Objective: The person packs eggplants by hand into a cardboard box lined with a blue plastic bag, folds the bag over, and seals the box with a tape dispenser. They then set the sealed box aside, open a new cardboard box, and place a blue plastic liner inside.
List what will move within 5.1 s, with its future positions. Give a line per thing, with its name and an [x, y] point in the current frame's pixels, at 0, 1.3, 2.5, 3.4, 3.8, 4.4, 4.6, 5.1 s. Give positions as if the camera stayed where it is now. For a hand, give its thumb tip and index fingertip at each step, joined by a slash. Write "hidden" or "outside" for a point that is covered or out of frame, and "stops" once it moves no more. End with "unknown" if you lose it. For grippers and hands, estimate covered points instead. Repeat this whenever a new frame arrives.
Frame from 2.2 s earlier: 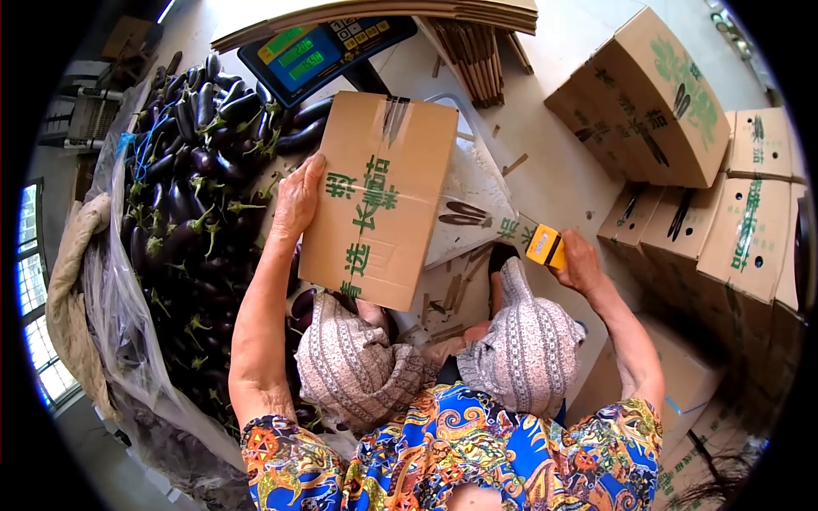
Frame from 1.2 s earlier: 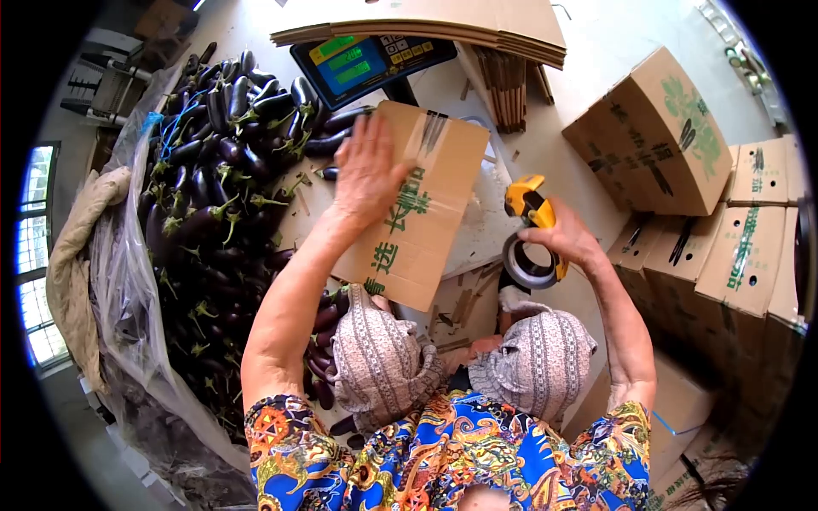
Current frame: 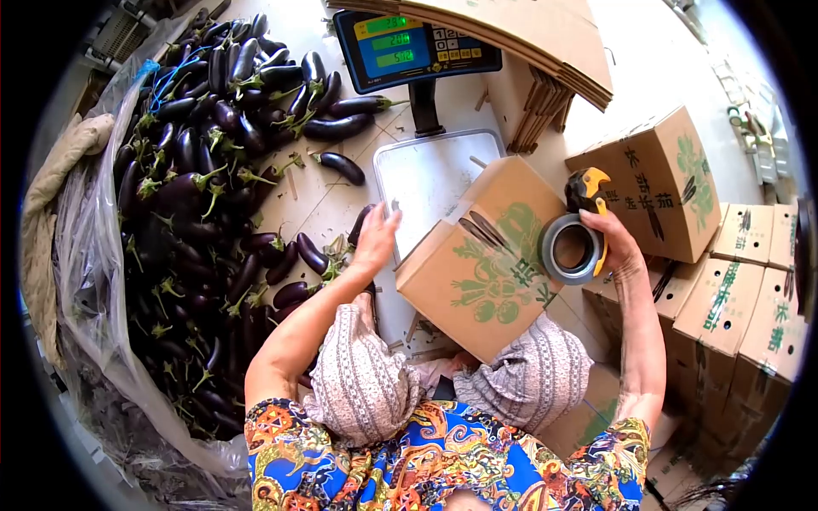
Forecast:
taped cardboard box with green print: [488, 259] [464, 260] [458, 238] [458, 238] [458, 238] [457, 239] [458, 243] [447, 245]
yellow tape dispenser: [579, 230] [578, 289] [547, 254] [497, 247] [461, 233] [453, 230] stops
left hand: [399, 214]/[384, 201] [488, 228]/[475, 201] [496, 221]/[499, 231] [298, 188]/[301, 199] [300, 192]/[303, 205] [381, 209]/[383, 216] [388, 211]/[386, 215] [377, 180]/[376, 172]
right hand: [583, 214]/[574, 211] [588, 282]/[571, 264] [528, 293]/[560, 230] [511, 285]/[527, 232] [482, 265]/[489, 212] [465, 258]/[474, 212] stops

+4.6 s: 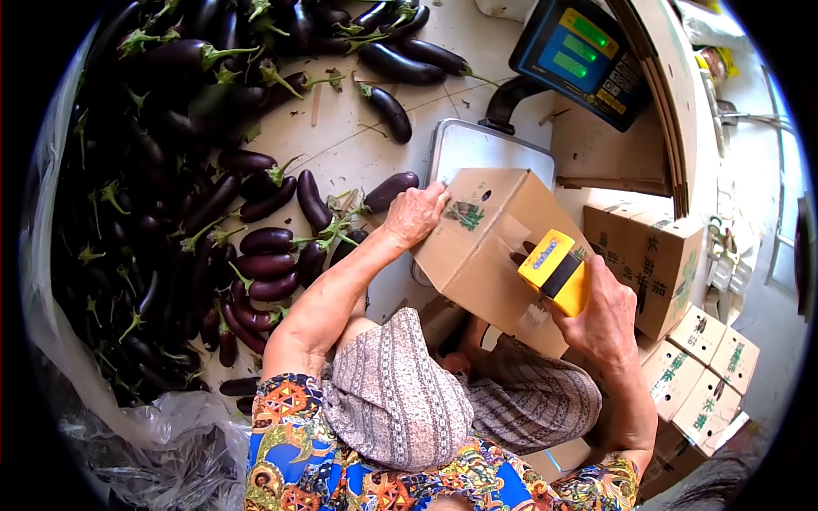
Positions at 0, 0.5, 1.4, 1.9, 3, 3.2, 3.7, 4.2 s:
taped cardboard box with green print: [492, 253] [489, 255] [513, 272] [532, 272] [542, 283] [531, 279] [534, 279] [548, 283]
yellow tape dispenser: [556, 272] [561, 276] [548, 267] [587, 314] [545, 309] [545, 310] [552, 308] [526, 311]
left hand: [445, 195]/[436, 197] [460, 162]/[457, 150] [545, 200]/[539, 155] [530, 202]/[534, 156] [532, 196]/[558, 160] [560, 272]/[593, 233] [580, 295]/[606, 265] [583, 294]/[607, 264]
right hand: [556, 302]/[585, 268] [552, 301]/[584, 269] [563, 303]/[589, 271] [601, 345]/[622, 320] [543, 325]/[569, 309] [546, 326]/[571, 309] [552, 324]/[575, 310] [528, 326]/[546, 313]

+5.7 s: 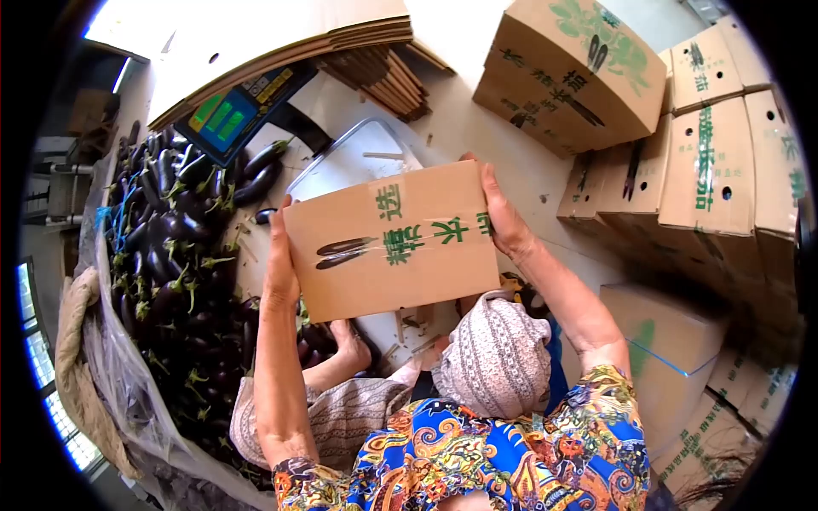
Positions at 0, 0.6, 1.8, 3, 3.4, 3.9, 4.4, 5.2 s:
taped cardboard box with green print: [391, 240] [392, 246] [648, 5] [633, 1] stops
folding cardboard box with green logo: [262, 45] [262, 45] [262, 45] [262, 45] outside [232, 8] [197, 33] [178, 488]
left hand: [270, 213]/[292, 199] [309, 206]/[327, 196] outside [528, 31]/outside [340, 61]/[322, 20] [179, 65]/[152, 84] [151, 112]/[140, 125] [77, 329]/[95, 247]
right hand: [489, 163]/[462, 158] [522, 284]/[532, 280] [716, 141]/[681, 127] [634, 133]/[665, 131] [472, 53]/[473, 48] [383, 29]/[397, 21] [403, 44]/[431, 44] [418, 497]/[374, 456]

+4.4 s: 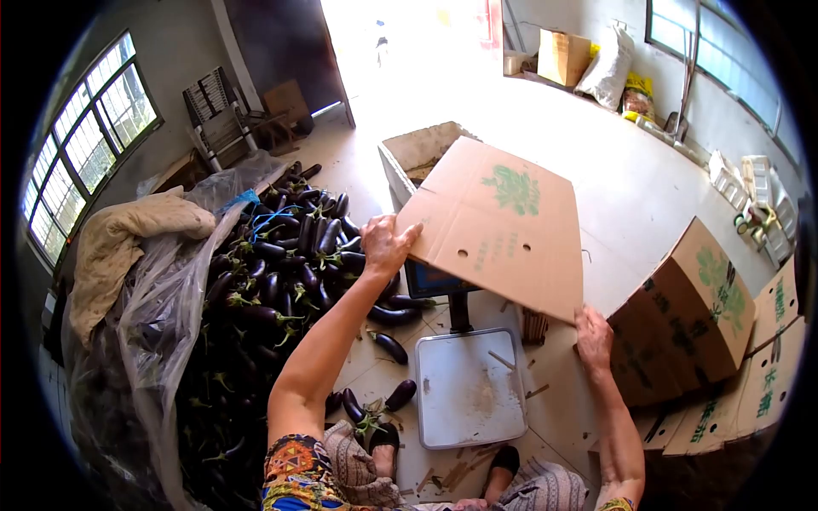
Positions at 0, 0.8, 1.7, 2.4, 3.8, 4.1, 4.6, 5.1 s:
folding cardboard box with green logo: [498, 227] [487, 362] [473, 405] [484, 373] [483, 400] [487, 408] [476, 413] [473, 409]
left hand: [420, 227]/[395, 219] [355, 321]/[357, 276] [419, 330]/[387, 294] [394, 342]/[383, 299] [397, 369]/[400, 361] [407, 405]/[398, 385] [411, 434]/[397, 421] [410, 418]/[410, 414]
right hand: [575, 310]/[584, 312] outside/[520, 489] [468, 467]/[468, 444] [512, 390]/[516, 358] [494, 383]/[501, 357] [491, 381]/[495, 357] [467, 370]/[464, 356] [465, 369]/[461, 347]

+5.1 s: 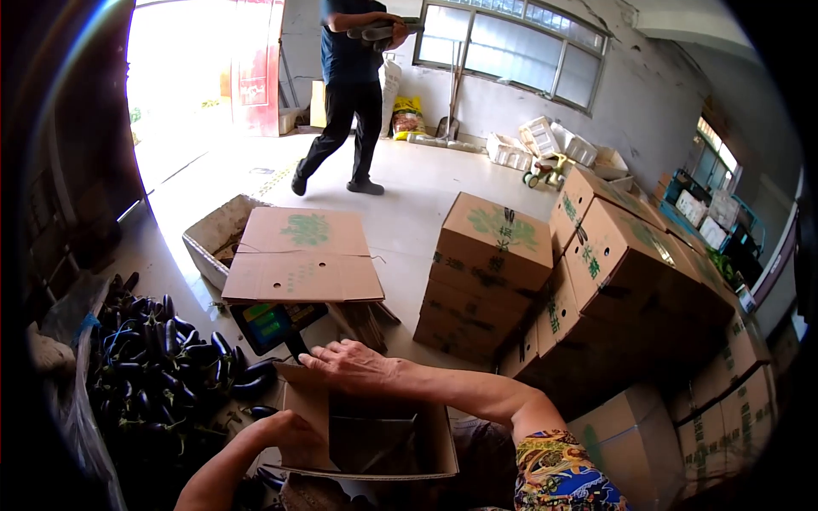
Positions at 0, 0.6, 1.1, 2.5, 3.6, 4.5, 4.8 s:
yellow tape dispenser: hidden hidden hidden hidden hidden [481, 456] [496, 427]
folding cardboard box with green logo: [364, 424] [357, 421] [355, 423] [355, 423] [345, 427] stops
left hand: [315, 442]/[313, 441] [310, 433]/[305, 437] [306, 425]/[305, 431] [283, 376]/[285, 368] [285, 383]/[281, 381] stops
right hand: [322, 371]/[310, 356] [403, 415]/[398, 405] [350, 437]/[320, 415] [381, 420]/[370, 391] [386, 400]/[385, 353] [477, 470]/[491, 445] [503, 424]/[504, 420]

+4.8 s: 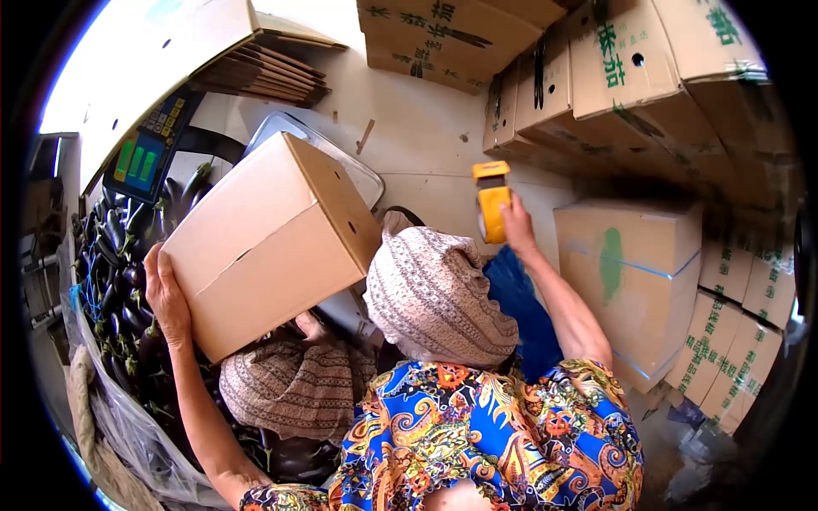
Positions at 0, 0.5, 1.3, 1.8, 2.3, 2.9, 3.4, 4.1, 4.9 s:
yellow tape dispenser: [492, 202] [441, 108] [169, 261] [182, 261] [174, 288] [188, 281] [188, 280] [185, 282] [174, 295]
left hand: [160, 253]/[163, 245] [161, 255]/[159, 245] [146, 269]/[138, 257] [137, 295]/[156, 278] [149, 297]/[161, 296] [158, 332]/[166, 338] [210, 285]/[216, 284] [184, 262]/[188, 247] [178, 247]/[174, 234]
right hand: [502, 202]/[505, 191] [512, 116]/[426, 90] [194, 299]/[162, 238] [208, 295]/[173, 242] [201, 319]/[162, 264] [210, 309]/[175, 259] [204, 307]/[176, 262] [199, 306]/[170, 269] [192, 302]/[162, 270]

